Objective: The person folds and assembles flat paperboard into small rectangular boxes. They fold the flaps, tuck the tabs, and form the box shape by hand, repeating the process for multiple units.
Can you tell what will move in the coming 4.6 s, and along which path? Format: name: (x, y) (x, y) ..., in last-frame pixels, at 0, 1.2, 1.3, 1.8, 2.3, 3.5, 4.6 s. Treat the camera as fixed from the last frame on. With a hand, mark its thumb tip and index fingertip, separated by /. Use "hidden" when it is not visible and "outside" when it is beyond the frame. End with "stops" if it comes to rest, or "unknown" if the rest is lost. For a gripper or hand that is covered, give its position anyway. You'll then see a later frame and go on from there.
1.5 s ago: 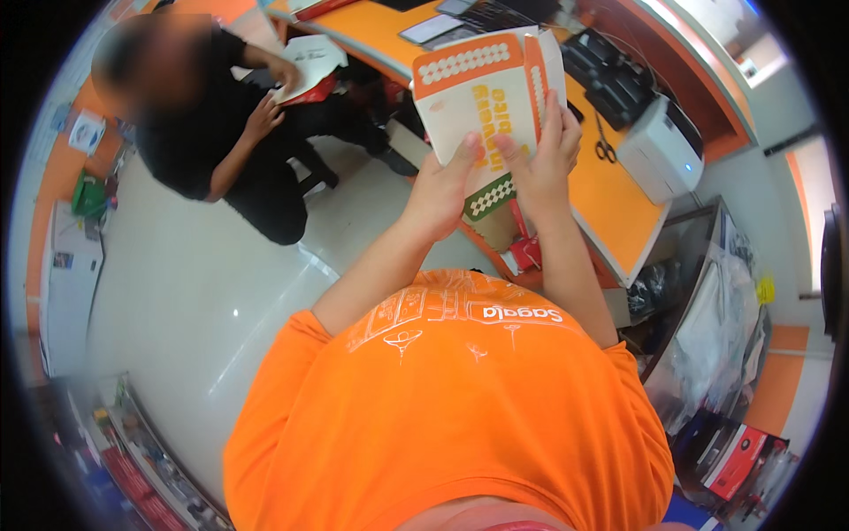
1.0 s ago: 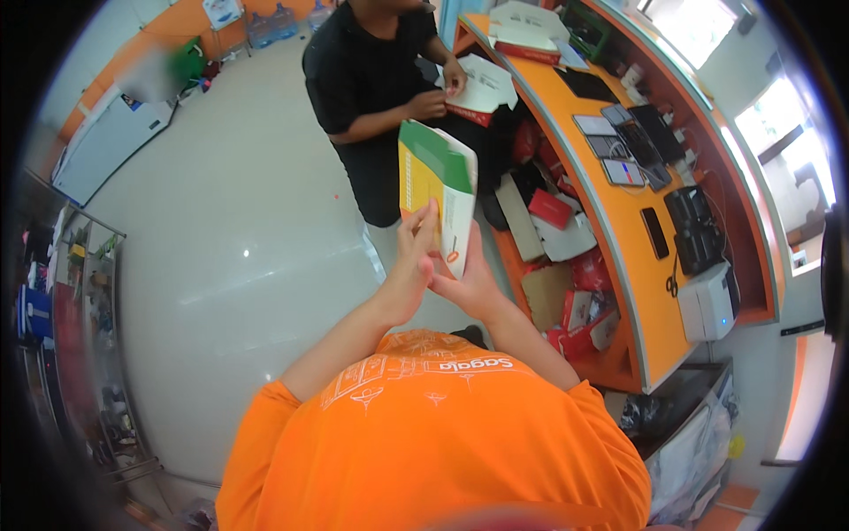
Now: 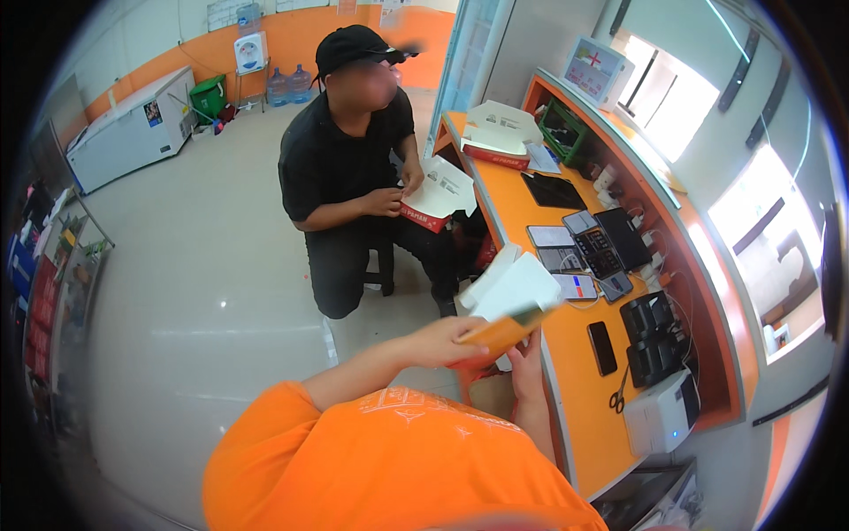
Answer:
stack of flat printed box blanks with white insides: (507, 308) (59, 368) (88, 241) (249, 206) (377, 258) (605, 349) (581, 377)
left hand: (484, 351)/(491, 335) (59, 315)/(50, 322) (121, 213)/(112, 216) (244, 207)/(242, 205) (356, 288)/(352, 268) (588, 400)/(591, 395) (565, 422)/(560, 415)
right hand: (501, 348)/(528, 315) (408, 330)/(407, 324) (403, 338)/(404, 331) (409, 346)/(410, 337) (453, 293)/(462, 255) (594, 386)/(612, 359) (579, 412)/(580, 406)

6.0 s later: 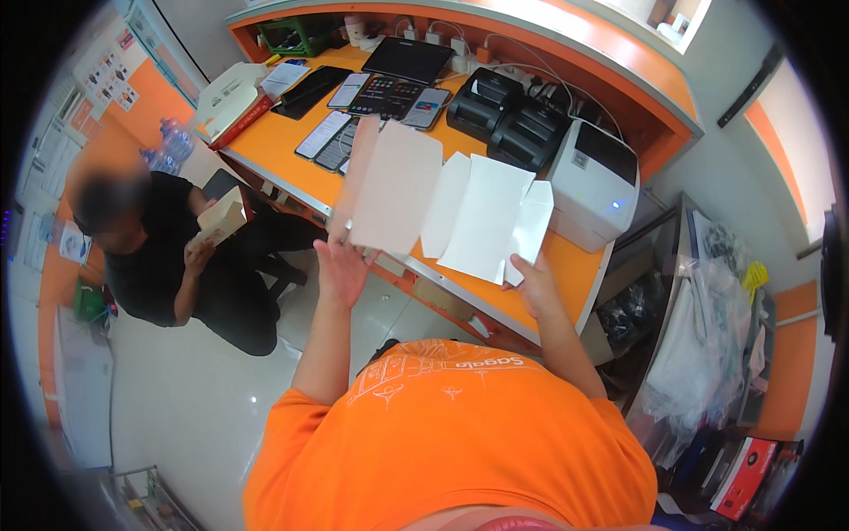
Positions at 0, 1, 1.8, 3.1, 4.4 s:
stack of flat printed box blanks with white insides: (448, 206) (422, 244) (433, 247) (426, 248) (476, 209)
left hand: (331, 236)/(355, 213) (445, 317)/(448, 295) (458, 271)/(454, 258) (456, 272)/(458, 271) (443, 264)/(444, 243)
right hand: (512, 256)/(513, 241) (466, 304)/(461, 289) (477, 285)/(482, 256) (497, 285)/(505, 268) (486, 260)/(489, 246)

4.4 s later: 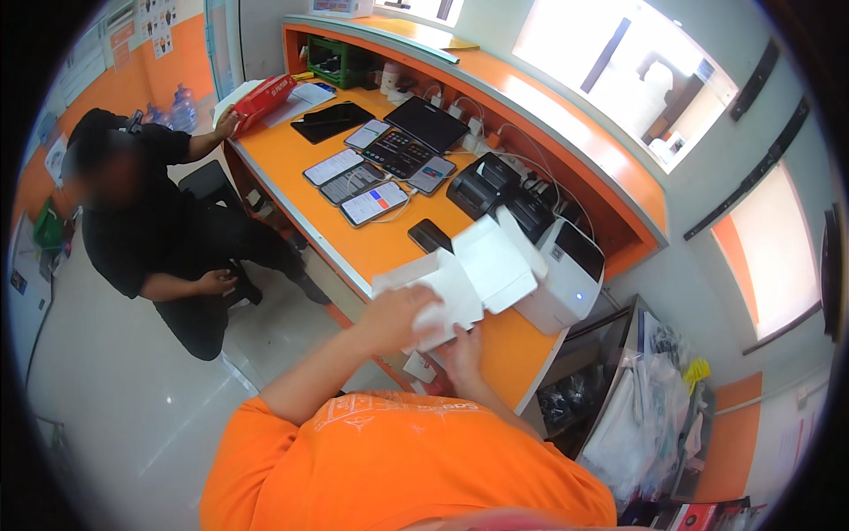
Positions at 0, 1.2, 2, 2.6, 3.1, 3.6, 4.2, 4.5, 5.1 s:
stack of flat printed box blanks with white insides: (459, 276) (438, 311) (439, 305) (440, 298) (441, 296) (435, 303) (430, 300) (421, 314) (430, 316)
left hand: (422, 317)/(428, 298) (370, 337)/(376, 327) (366, 295)/(371, 278) (386, 299)/(386, 289) (390, 293)/(386, 289) (377, 302)/(377, 300) (377, 306)/(376, 301) stops
right hand: (455, 324)/(459, 312) (406, 350)/(410, 335) (404, 307)/(406, 291) (407, 312)/(412, 294) (431, 346)/(435, 312) (427, 329)/(432, 321) (429, 291)/(433, 274) (433, 300)/(432, 285) (429, 305)/(436, 299)

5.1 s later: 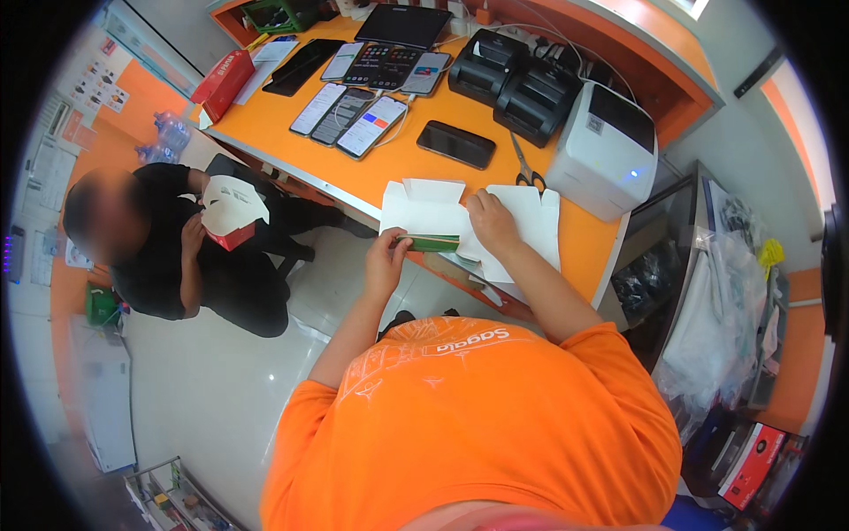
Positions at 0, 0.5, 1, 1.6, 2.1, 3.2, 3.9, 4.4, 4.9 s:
right hand: (466, 215)/(471, 207) (514, 216)/(507, 189) (517, 211)/(514, 204) (533, 221)/(543, 197) (516, 280)/(513, 268) (550, 290)/(546, 268) (539, 265)/(546, 254) (549, 222)/(551, 210) (555, 228)/(553, 218)

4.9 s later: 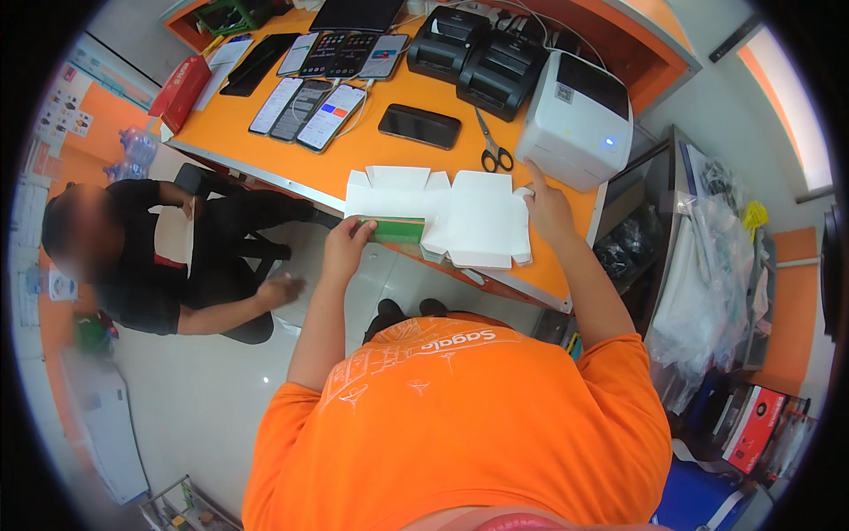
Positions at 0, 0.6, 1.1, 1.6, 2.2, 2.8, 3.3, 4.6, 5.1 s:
stack of flat printed box blanks with white insides: (440, 216) (430, 201) (424, 155) (430, 147) (424, 153) (422, 151) (420, 151) (413, 152) (413, 152)
yellow, green and orange paperboard box: hidden hidden hidden hidden hidden hidden hidden (300, 71) (212, 228)
left hand: (374, 224)/(367, 224) (353, 238)/(352, 232) (374, 205)/(368, 178) (379, 178)/(379, 174) (380, 183)/(379, 185) (379, 175)/(374, 180) (381, 179)/(375, 184) (300, 178)/(293, 160) (258, 269)/(243, 246)
right hand: (530, 203)/(527, 193) (518, 212)/(519, 193) (498, 170)/(509, 148) (500, 219)/(510, 194) (471, 248)/(471, 234) (471, 241)/(471, 236) (473, 240)/(473, 234) (478, 236)/(476, 229) (366, 245)/(342, 224)

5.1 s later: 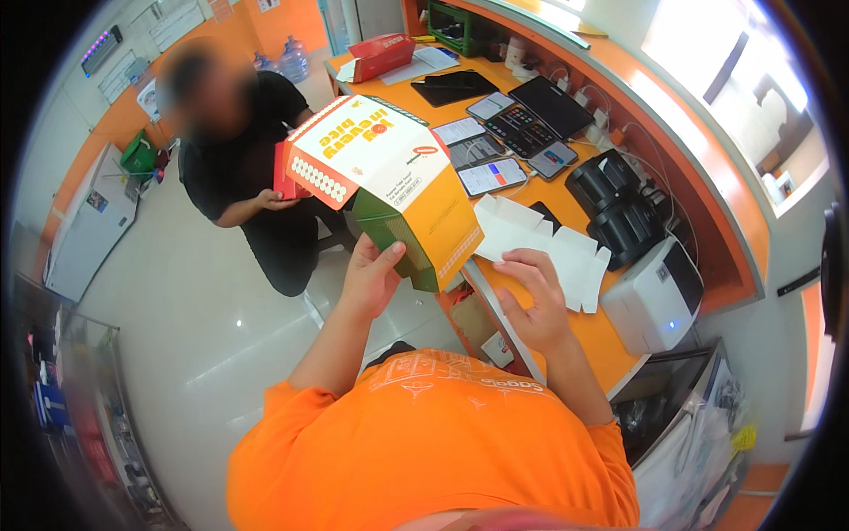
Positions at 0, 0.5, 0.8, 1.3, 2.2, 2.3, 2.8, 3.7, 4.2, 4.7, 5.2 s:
yellow, green and orange paperboard box: (387, 186) (328, 261) (334, 230) (346, 230) (356, 219) (354, 220) (369, 216) (376, 199) (396, 201) (500, 144) (440, 216)
left hand: (399, 245)/(398, 220) (352, 267)/(380, 237) (336, 241)/(338, 225) (385, 235)/(379, 227) (381, 214)/(359, 190) (374, 219)/(352, 196) (388, 218)/(372, 194) (411, 185)/(401, 169) (404, 182)/(403, 168) (489, 233)/(489, 201) (479, 219)/(474, 211)
right hand: (499, 291)/(500, 266) (427, 287)/(402, 260) (398, 251)/(376, 234) (421, 234)/(423, 220) (409, 190)/(412, 188) (402, 191)/(405, 189) (422, 191)/(430, 187) (434, 216)/(426, 183) (450, 220)/(452, 190) (496, 202)/(491, 197) (497, 221)/(501, 216)

